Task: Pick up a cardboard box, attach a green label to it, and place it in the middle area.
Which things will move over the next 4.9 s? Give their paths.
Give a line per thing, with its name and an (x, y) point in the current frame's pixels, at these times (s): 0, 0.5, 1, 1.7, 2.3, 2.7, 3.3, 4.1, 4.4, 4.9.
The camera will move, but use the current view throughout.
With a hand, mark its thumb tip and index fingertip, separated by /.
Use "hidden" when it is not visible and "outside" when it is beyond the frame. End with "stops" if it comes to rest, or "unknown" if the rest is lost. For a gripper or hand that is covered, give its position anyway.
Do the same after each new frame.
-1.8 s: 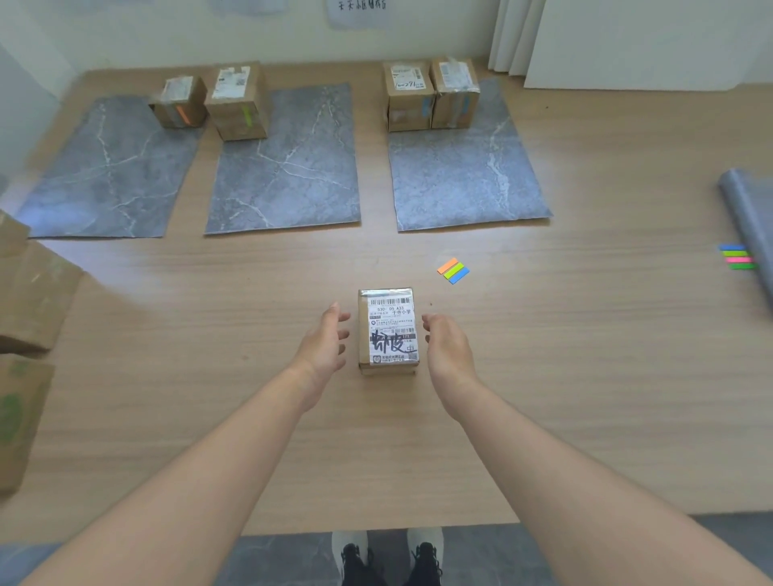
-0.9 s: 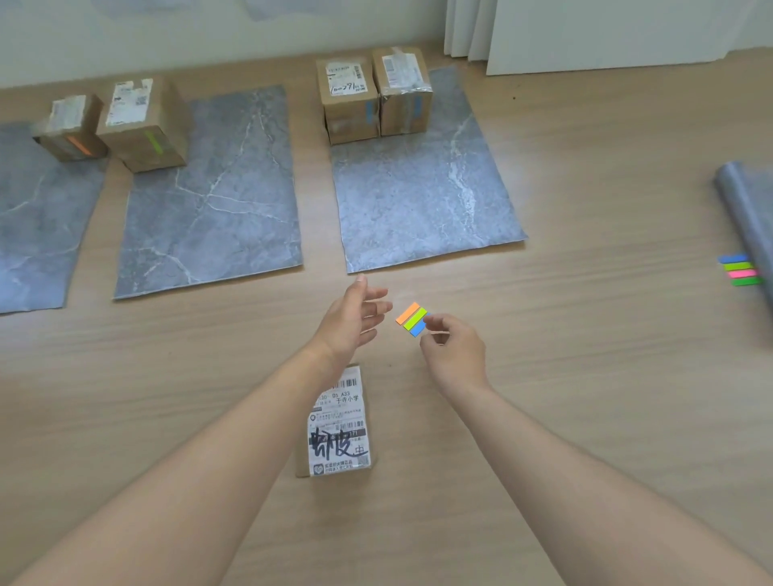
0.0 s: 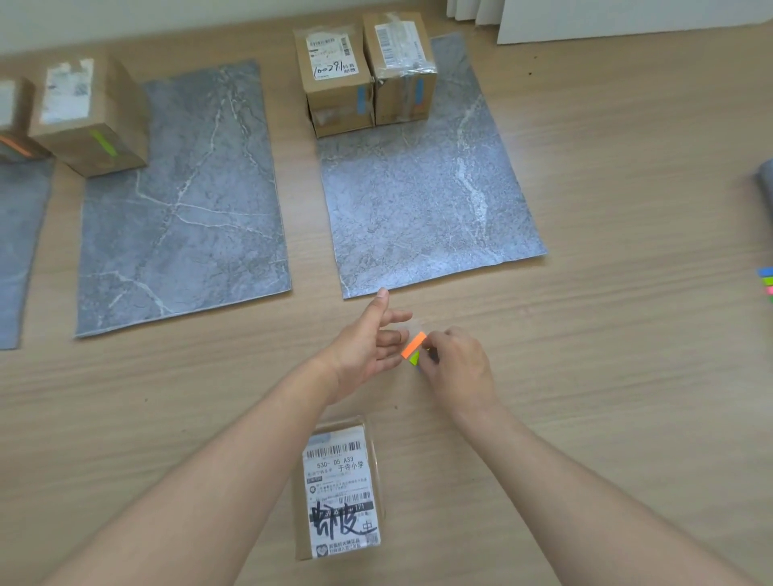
small cardboard box with white shipping label and bold black handwriting: (338, 489) (338, 489) (338, 489) (338, 489) (338, 489) (338, 489) (338, 489) (334, 486) (335, 479) (329, 505)
green sticky label: hidden hidden (424, 346) (454, 321) (397, 387) outside outside (336, 571) (332, 567) hidden
pad of orange, green and blue sticky tabs: (415, 348) (416, 350) (416, 354) (424, 353) (416, 370) stops
left hand: (385, 291)/(414, 316) (390, 295)/(418, 321) (396, 296)/(421, 323) (419, 316)/(428, 333) (392, 396)/(398, 402) outside outside (328, 566)/(330, 567) (329, 566)/(330, 572) (259, 561)/(285, 529)
right hand: (422, 350)/(428, 353) (425, 362)/(425, 358) (425, 354)/(422, 347) (468, 327)/(471, 325) (396, 410)/(402, 405) outside outside (347, 572)/(334, 551) (345, 548)/(347, 556) (315, 572)/(335, 561)

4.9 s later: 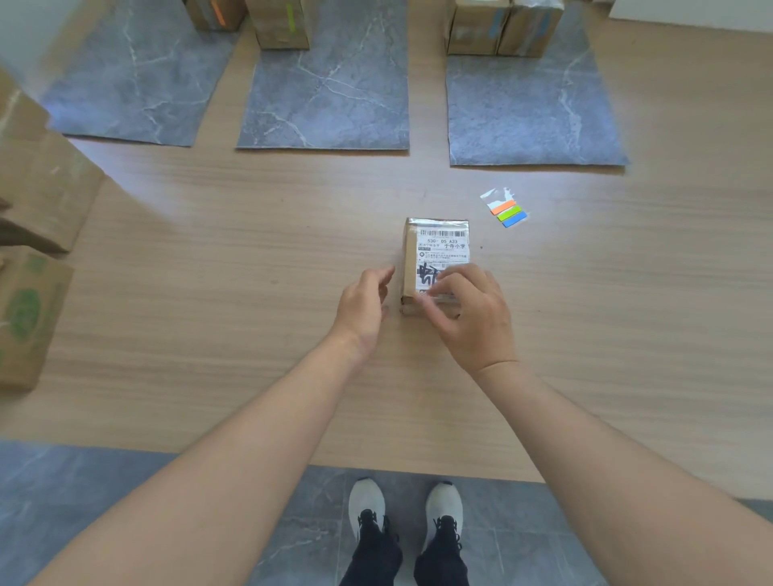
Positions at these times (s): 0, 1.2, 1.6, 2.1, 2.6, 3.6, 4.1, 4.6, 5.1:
small cardboard box with white shipping label and bold black handwriting: (436, 262) outside outside outside outside outside stops

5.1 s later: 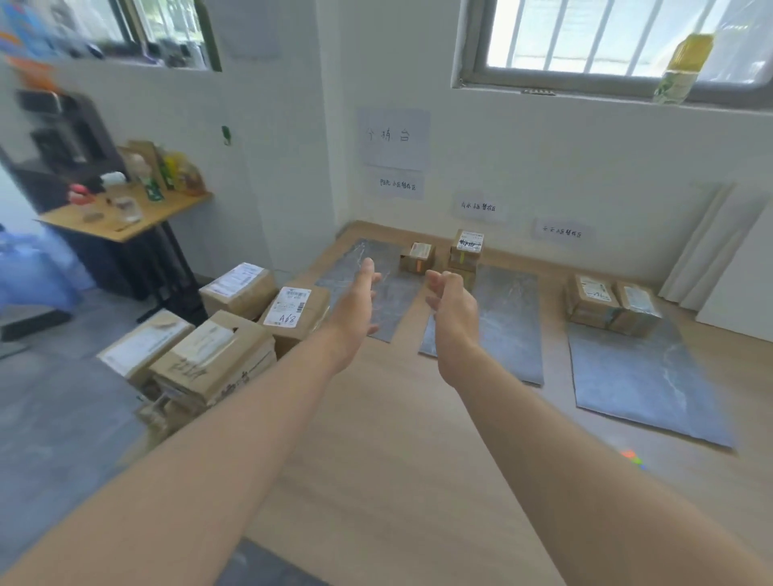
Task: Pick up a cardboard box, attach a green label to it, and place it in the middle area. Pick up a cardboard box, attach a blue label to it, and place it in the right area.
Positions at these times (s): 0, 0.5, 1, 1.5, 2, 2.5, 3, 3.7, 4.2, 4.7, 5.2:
cardboard box with cream label and printed side: (215, 358) (215, 358) (215, 358) (205, 363) (265, 340) (442, 384) (602, 440) (576, 484) (559, 497) (560, 471) (560, 471)
left hand: (368, 259)/(387, 274) (209, 261)/(245, 278) (103, 316)/(151, 321) (125, 338)/(168, 355) (198, 309)/(237, 336) (387, 349)/(416, 377) (540, 400)/(563, 419) (530, 445)/(547, 463) (522, 459)/(536, 476) (585, 422)/(591, 427) (633, 421)/(640, 440)
right hand: (442, 280)/(423, 275) (306, 298)/(285, 298) (221, 338)/(203, 349) (230, 352)/(214, 355) (297, 332)/(273, 339) (485, 393)/(458, 388) (666, 458)/(633, 451) (625, 497)/(594, 489) (612, 515)/(587, 507) (658, 492)/(649, 484) (631, 468)/(634, 467)

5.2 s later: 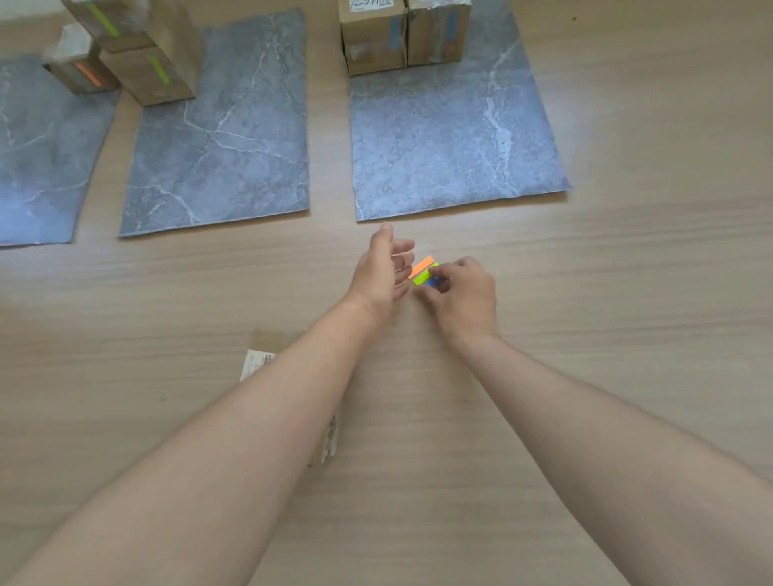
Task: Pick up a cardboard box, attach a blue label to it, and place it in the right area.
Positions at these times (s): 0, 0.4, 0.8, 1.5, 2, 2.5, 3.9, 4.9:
cardboard box with cream label and printed side: (268, 358) (268, 358) (268, 358) (268, 358) (268, 358) (268, 358) (291, 394) (59, 454)
blue sticky label: hidden hidden hidden (488, 259) (405, 327) (281, 448) hidden (430, 12)
left hand: (390, 228)/(419, 246) (417, 224)/(438, 249) (441, 209)/(451, 251) (414, 209)/(432, 240) (399, 321)/(408, 334) (275, 471)/(277, 472) (207, 459)/(222, 460) outside
right hand: (421, 286)/(429, 280) (427, 279)/(428, 274) (435, 281)/(432, 280) (506, 262)/(505, 269) (411, 332)/(417, 334) (324, 467)/(325, 449) (324, 467)/(304, 440) outside/(36, 567)

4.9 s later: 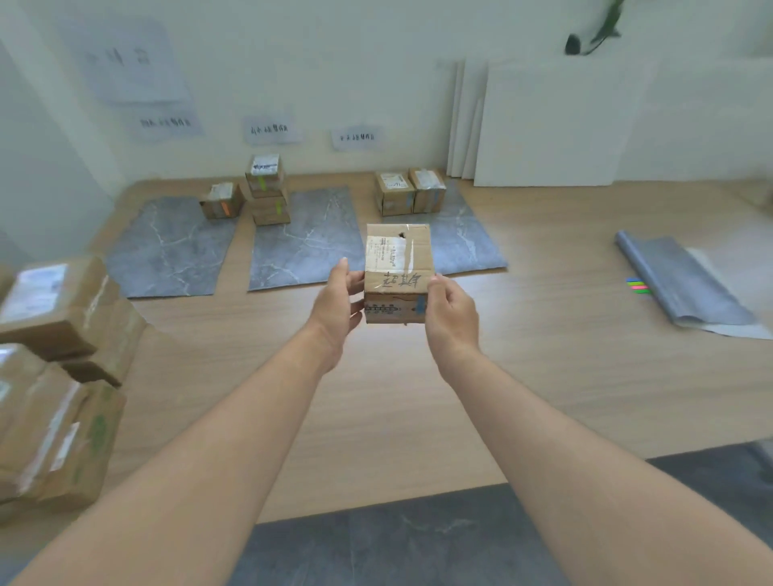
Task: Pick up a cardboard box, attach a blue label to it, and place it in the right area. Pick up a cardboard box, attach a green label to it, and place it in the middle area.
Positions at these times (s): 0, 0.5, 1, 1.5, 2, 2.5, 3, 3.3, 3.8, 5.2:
cardboard box with cream label and printed side: (397, 273) (419, 152) (452, 105) (428, 113) (405, 131) (397, 161) stops
left hand: (345, 262)/(380, 272) (340, 99)/(396, 138) (415, 49)/(451, 71) (408, 86)/(430, 97) (385, 111)/(398, 120) (380, 146)/(393, 151) (379, 143)/(380, 153) (376, 123)/(376, 135) (346, 107)/(351, 124) outside
right hand: (436, 280)/(415, 281) (486, 145)/(463, 185) (514, 91)/(481, 112) (469, 106)/(451, 98) (434, 116)/(418, 118) (420, 152)/(405, 153) (427, 149)/(422, 154) (423, 128)/(414, 131) (399, 106)/(383, 107) outside

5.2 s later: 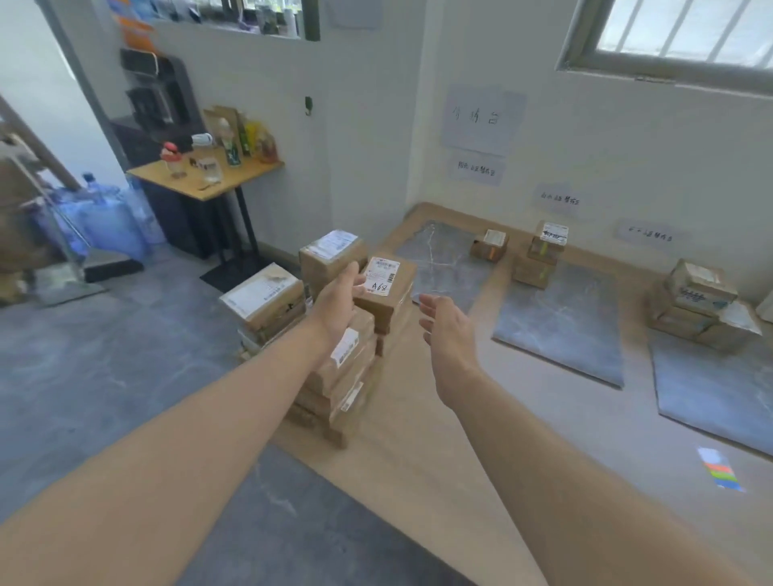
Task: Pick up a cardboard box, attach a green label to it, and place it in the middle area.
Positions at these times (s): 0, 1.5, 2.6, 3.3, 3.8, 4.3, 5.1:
narrow taped cardboard box with white barcode label: (343, 350) (453, 320) (627, 437) (596, 461) stops
left hand: (353, 264)/(370, 278) (408, 290)/(438, 321) (596, 401)/(605, 426) (581, 430)/(578, 446) (583, 419)/(576, 433) (689, 408)/(696, 428) (717, 424)/(719, 445)
right hand: (434, 305)/(415, 300) (495, 334)/(465, 330) (682, 458)/(651, 443) (643, 476)/(612, 467) (657, 476)/(635, 475) (740, 478)/(736, 470) (715, 474)/(720, 469)

